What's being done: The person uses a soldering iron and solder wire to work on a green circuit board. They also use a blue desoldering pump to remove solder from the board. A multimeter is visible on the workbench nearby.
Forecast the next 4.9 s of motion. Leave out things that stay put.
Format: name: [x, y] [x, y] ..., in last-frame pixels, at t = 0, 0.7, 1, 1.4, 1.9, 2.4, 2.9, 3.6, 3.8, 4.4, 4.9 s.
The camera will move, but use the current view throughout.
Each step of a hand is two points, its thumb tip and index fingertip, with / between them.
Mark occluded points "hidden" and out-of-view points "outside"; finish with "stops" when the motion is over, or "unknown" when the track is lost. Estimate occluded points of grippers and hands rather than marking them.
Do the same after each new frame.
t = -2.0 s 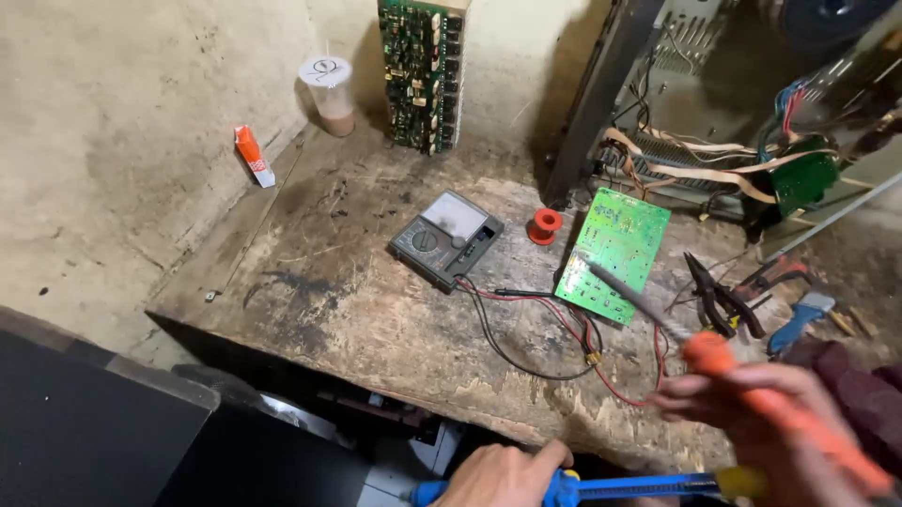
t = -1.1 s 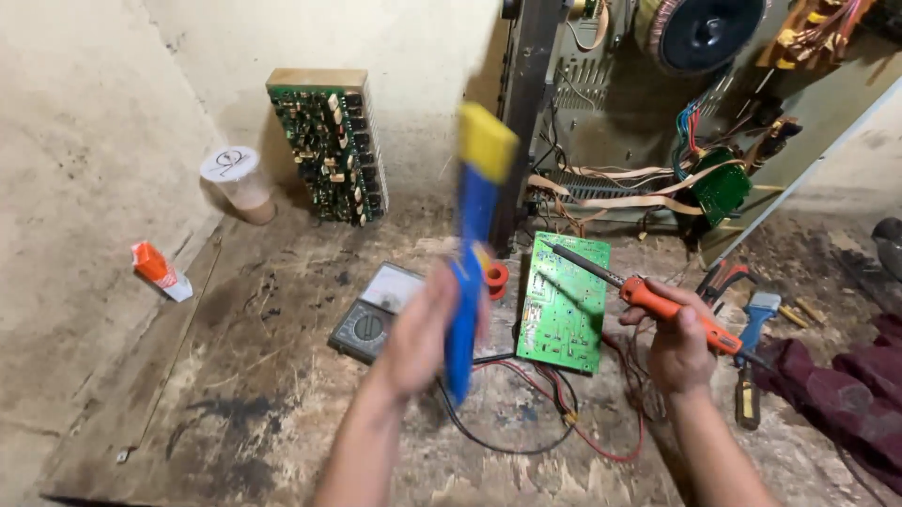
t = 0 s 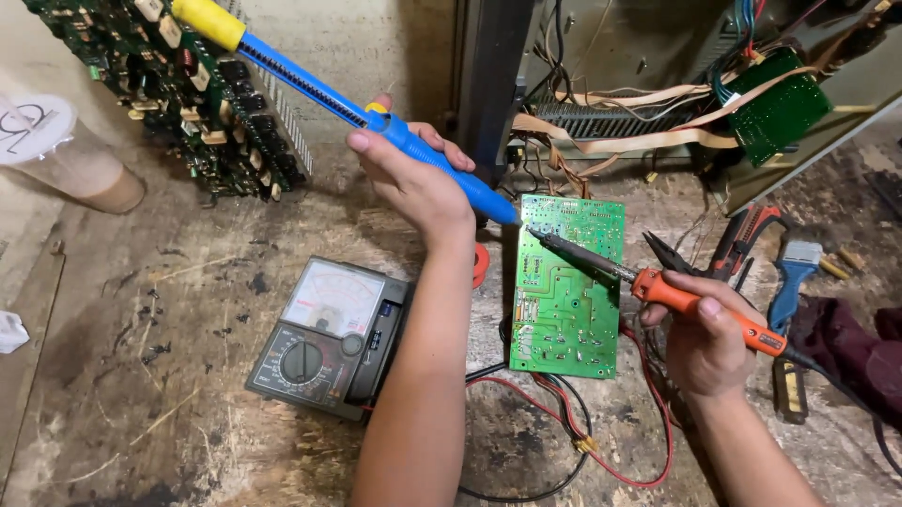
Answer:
orange-handled soldering iron: [657, 287] [652, 284] [661, 286] [893, 379] outside outside [651, 347] [634, 345] stops
blue desoldering pump with yellow cap: [381, 127] [391, 140] [378, 142] [550, 270] outside [881, 267] [807, 227] stops
light green circuit board: [568, 286] [568, 286] [568, 286] [568, 286] [568, 286] [589, 299] stops
left hand: [352, 140]/[388, 98] [368, 150]/[401, 117] [352, 156]/[393, 124] [527, 364]/[627, 219] [509, 261]/[503, 269] [556, 301]/[539, 269] [539, 291]/[538, 279] stops
right hand: [700, 309]/[674, 281] [689, 301]/[664, 276] [709, 304]/[683, 279] outside/[872, 387] outside outside [671, 399]/[663, 358] [655, 397]/[643, 358] stops

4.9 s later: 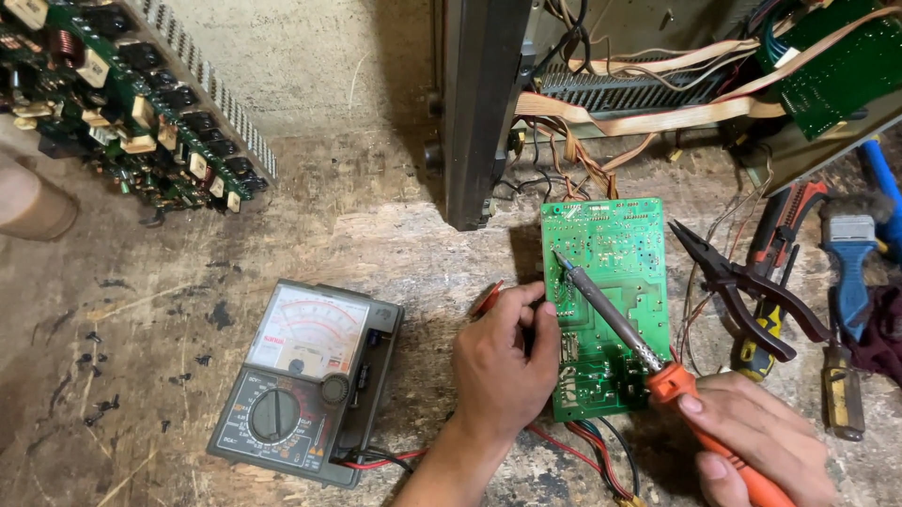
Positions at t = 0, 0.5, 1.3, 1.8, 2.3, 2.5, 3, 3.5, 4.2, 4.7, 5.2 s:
orange-handled soldering iron: [672, 384] [682, 388] [678, 379] [688, 381] [687, 386] [688, 386] [685, 381] [698, 387] [765, 246] [740, 247] [744, 248]
right hand: [708, 454]/[682, 402] [722, 464]/[690, 404] [718, 455]/[697, 393] [734, 452]/[708, 394] [737, 453]/[708, 396] [735, 455]/[708, 393] [732, 454]/[705, 392] [754, 461]/[712, 400] [851, 222]/[814, 239] [810, 227]/[772, 238] [818, 225]/[781, 241]

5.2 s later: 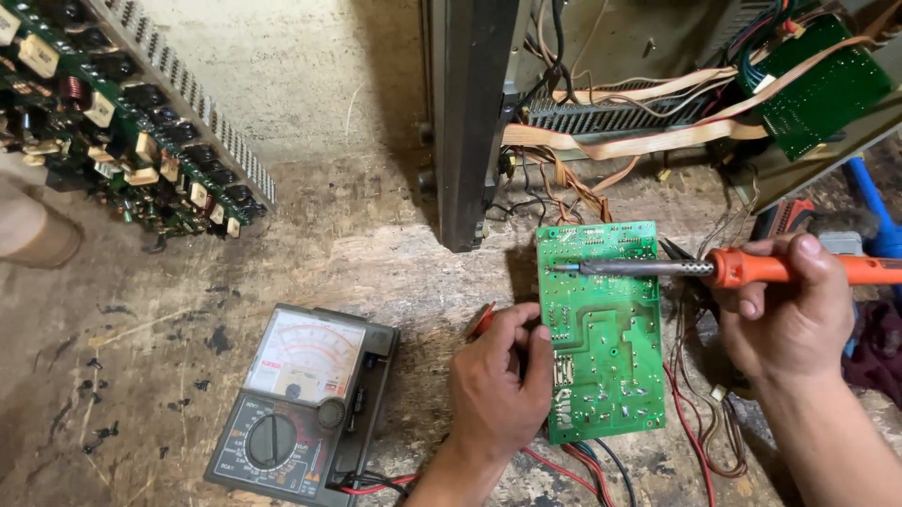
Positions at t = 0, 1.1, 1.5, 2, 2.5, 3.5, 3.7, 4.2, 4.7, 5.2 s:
orange-handled soldering iron: [733, 268] [729, 269] [737, 272] [731, 276] [726, 277] [725, 277] [740, 278] [770, 267] [771, 263] [675, 380]
red spool of solder wire: [481, 320] [481, 320] [481, 320] [481, 320] [481, 320] [481, 320] [481, 320] [481, 314] [482, 308] [618, 396]
left hand: [543, 333]/[544, 315] [544, 331]/[542, 314] [544, 331]/[544, 316] [545, 331]/[543, 314] [544, 332]/[542, 315] [543, 331]/[541, 314] [544, 329]/[540, 315] [499, 309]/[492, 297] [491, 346]/[486, 283] [634, 422]/[630, 376]
right hand: [802, 245]/[768, 260] [796, 248]/[758, 256] [811, 252]/[786, 263] [803, 258]/[773, 266] [794, 261]/[774, 275] [789, 261]/[767, 269] [814, 261]/[780, 267] [851, 253]/[804, 259] [859, 257]/[811, 265] [671, 450]/[672, 415]

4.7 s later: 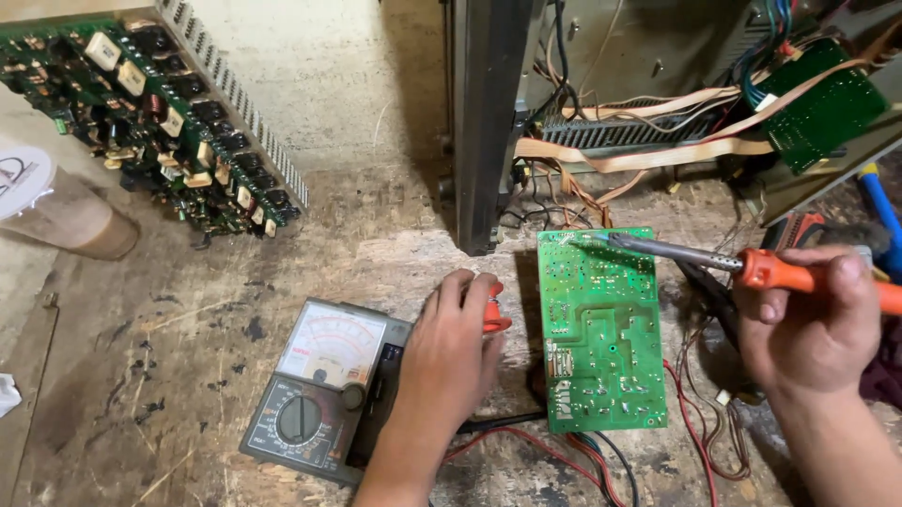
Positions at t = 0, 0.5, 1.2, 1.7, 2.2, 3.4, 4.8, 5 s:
orange-handled soldering iron: [761, 269] [667, 374] [719, 322] [727, 299] [717, 299] [714, 296] [684, 324] [675, 339]
red spool of solder wire: [492, 308] [614, 386] [549, 350] [520, 311] [515, 306] [514, 307] [610, 390] [610, 391]
left hand: [499, 343]/[495, 284] [621, 404]/[620, 364] [558, 346]/[556, 331] [527, 302]/[520, 291] [515, 298]/[512, 292] [516, 298]/[513, 291] [611, 367]/[617, 372] [614, 371]/[618, 377]
right hand: [841, 263]/[798, 271] [662, 439]/[662, 405] [708, 368]/[719, 344] [802, 295]/[757, 293] [783, 291]/[742, 292] [779, 291]/[739, 289] [690, 387]/[689, 347] [667, 376]/[680, 358]

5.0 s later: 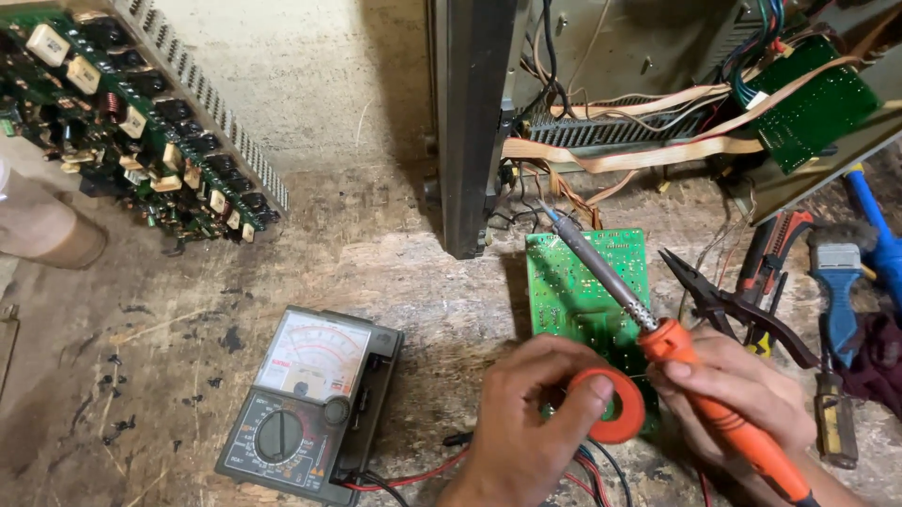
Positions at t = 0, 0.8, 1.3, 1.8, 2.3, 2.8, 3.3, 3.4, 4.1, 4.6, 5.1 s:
orange-handled soldering iron: [669, 346] [701, 363] [645, 414] [635, 416] [634, 415] [638, 413] stops
red spool of solder wire: [603, 404] [503, 321] [494, 312] [495, 312] [497, 312] [500, 314] stops
left hand: [607, 384]/[611, 387] [509, 310]/[502, 280] [509, 303]/[495, 279] [511, 305]/[496, 280] [512, 304]/[498, 281] [515, 307]/[500, 282] stops
right hand: [661, 385]/[675, 367] [711, 447]/[714, 379] [654, 488]/[647, 432] [651, 492]/[640, 436] [651, 491]/[640, 436] [661, 483]/[644, 432] [664, 478]/[644, 428] stops

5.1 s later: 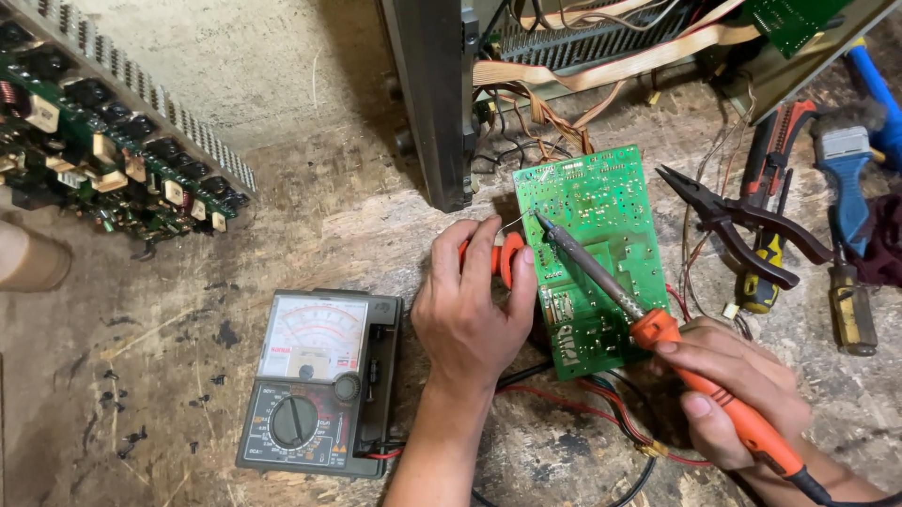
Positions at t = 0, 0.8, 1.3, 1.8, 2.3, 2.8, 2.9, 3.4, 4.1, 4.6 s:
orange-handled soldering iron: [657, 332] [659, 330] [661, 331] [714, 314] [736, 314] [741, 305] [734, 306] [671, 333] [662, 334] [659, 337]
red spool of solder wire: [505, 259] [507, 257] [507, 257] [593, 329] [645, 404] [531, 291] [510, 276] [516, 281] stops
left hand: [519, 249]/[495, 219] [526, 245]/[496, 230] [529, 247]/[496, 223] [612, 321]/[598, 307] [671, 409]/[647, 377] [533, 277]/[542, 266] [504, 266]/[517, 272] [511, 262]/[513, 266] [516, 259]/[511, 265] [521, 261]/[519, 266]
right hand: [692, 395]/[666, 349] [693, 393]/[668, 347] [698, 396]/[671, 346] [697, 386]/[720, 339] [714, 349]/[737, 337] [743, 413]/[744, 327] [759, 413]/[739, 327] [707, 416]/[677, 356] [697, 410]/[668, 352] [685, 408]/[662, 357]

